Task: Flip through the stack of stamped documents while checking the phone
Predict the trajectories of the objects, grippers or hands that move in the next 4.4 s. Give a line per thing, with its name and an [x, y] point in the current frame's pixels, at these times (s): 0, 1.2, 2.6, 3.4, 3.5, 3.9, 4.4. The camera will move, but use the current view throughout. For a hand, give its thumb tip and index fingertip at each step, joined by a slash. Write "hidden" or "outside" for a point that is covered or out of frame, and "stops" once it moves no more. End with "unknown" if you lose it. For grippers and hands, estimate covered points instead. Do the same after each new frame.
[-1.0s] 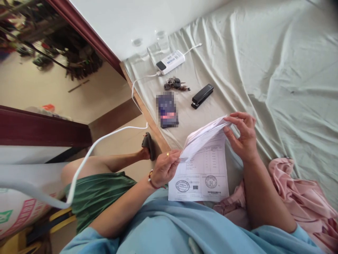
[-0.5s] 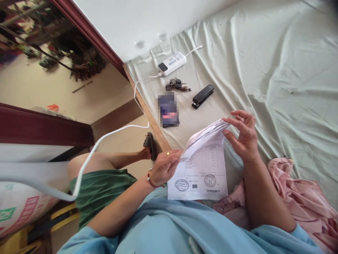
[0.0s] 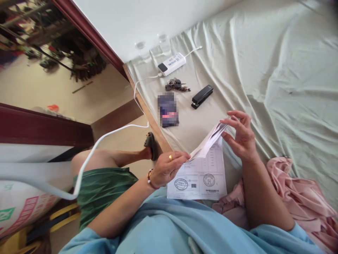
stack of stamped documents: [201, 155] [201, 152] [206, 138] [205, 140] [206, 144] [211, 146] [212, 145]
left hand: [183, 165]/[191, 161] [177, 152]/[180, 150] [175, 129]/[179, 127] [183, 132]/[186, 131] [185, 133]/[187, 133] [182, 131]/[180, 136] [198, 93]/[195, 91]
right hand: [222, 134]/[220, 122] [226, 125]/[224, 125] [226, 127]/[223, 128] [224, 125]/[218, 124] [223, 125]/[218, 125] [226, 127]/[226, 134] [228, 127]/[228, 134]

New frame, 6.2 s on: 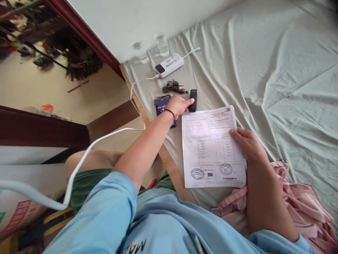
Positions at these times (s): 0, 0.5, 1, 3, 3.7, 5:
stack of stamped documents: [213, 148] [213, 147] [210, 152] [215, 144] [219, 140] [215, 143]
left hand: [195, 99]/[188, 109] [192, 103]/[183, 101] [192, 96]/[184, 88] [183, 149]/[179, 143] [180, 148]/[182, 146] [179, 150]/[182, 150]
right hand: [228, 130]/[224, 132] [228, 130]/[224, 132] [226, 132]/[221, 132] [238, 127]/[235, 123] [246, 125]/[246, 120] [238, 125]/[237, 120]

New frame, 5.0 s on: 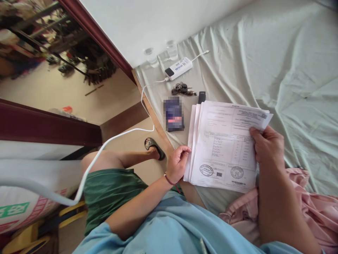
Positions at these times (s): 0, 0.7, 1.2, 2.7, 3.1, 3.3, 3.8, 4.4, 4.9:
left hand: [187, 151]/[190, 152] [191, 150]/[192, 151] [192, 149]/[190, 150] [191, 150]/[191, 152] [193, 151]/[189, 155] [190, 149]/[188, 153] [188, 149]/[187, 149] [188, 148]/[191, 148] [188, 148]/[187, 143]

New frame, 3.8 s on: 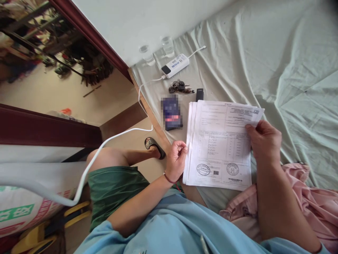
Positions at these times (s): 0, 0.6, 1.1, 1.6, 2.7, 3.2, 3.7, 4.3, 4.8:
stack of stamped documents: [222, 145] [224, 146] [221, 144] [220, 144] [227, 143] [230, 141] [225, 145] [222, 146] [222, 146]

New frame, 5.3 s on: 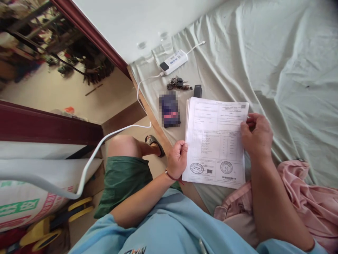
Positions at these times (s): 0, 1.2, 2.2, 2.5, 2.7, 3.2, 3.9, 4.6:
left hand: [186, 144]/[187, 147] [185, 145]/[187, 148] [183, 138]/[183, 136] [180, 138]/[179, 134] [180, 139]/[180, 135] [185, 140]/[185, 144] [181, 138]/[179, 130] [182, 138]/[182, 139]

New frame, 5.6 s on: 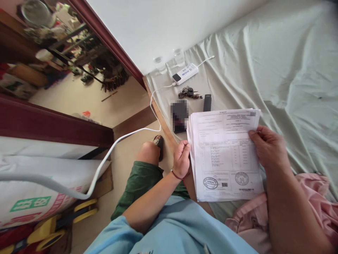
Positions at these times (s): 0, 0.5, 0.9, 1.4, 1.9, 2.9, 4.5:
right hand: [248, 131]/[245, 128] [246, 132]/[243, 128] [245, 132]/[242, 130] [253, 130]/[253, 128] [255, 132]/[259, 128] [247, 130]/[247, 129] [247, 131]/[249, 131]

